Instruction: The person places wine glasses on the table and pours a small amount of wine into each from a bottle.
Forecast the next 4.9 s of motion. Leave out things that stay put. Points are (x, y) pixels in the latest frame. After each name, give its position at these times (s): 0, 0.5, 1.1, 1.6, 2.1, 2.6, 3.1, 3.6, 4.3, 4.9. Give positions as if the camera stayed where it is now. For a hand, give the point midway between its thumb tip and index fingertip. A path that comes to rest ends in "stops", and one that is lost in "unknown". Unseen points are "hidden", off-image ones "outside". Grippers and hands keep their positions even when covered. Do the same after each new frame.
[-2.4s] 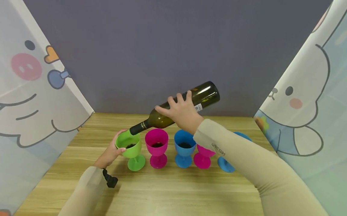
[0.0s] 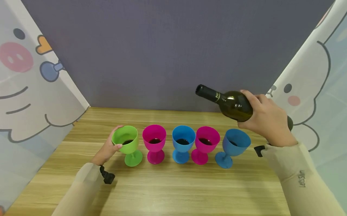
dark green wine bottle: hidden (256, 111) (275, 117) (281, 126) (274, 133) (268, 139) (268, 141) (267, 141) (269, 142) (273, 143)

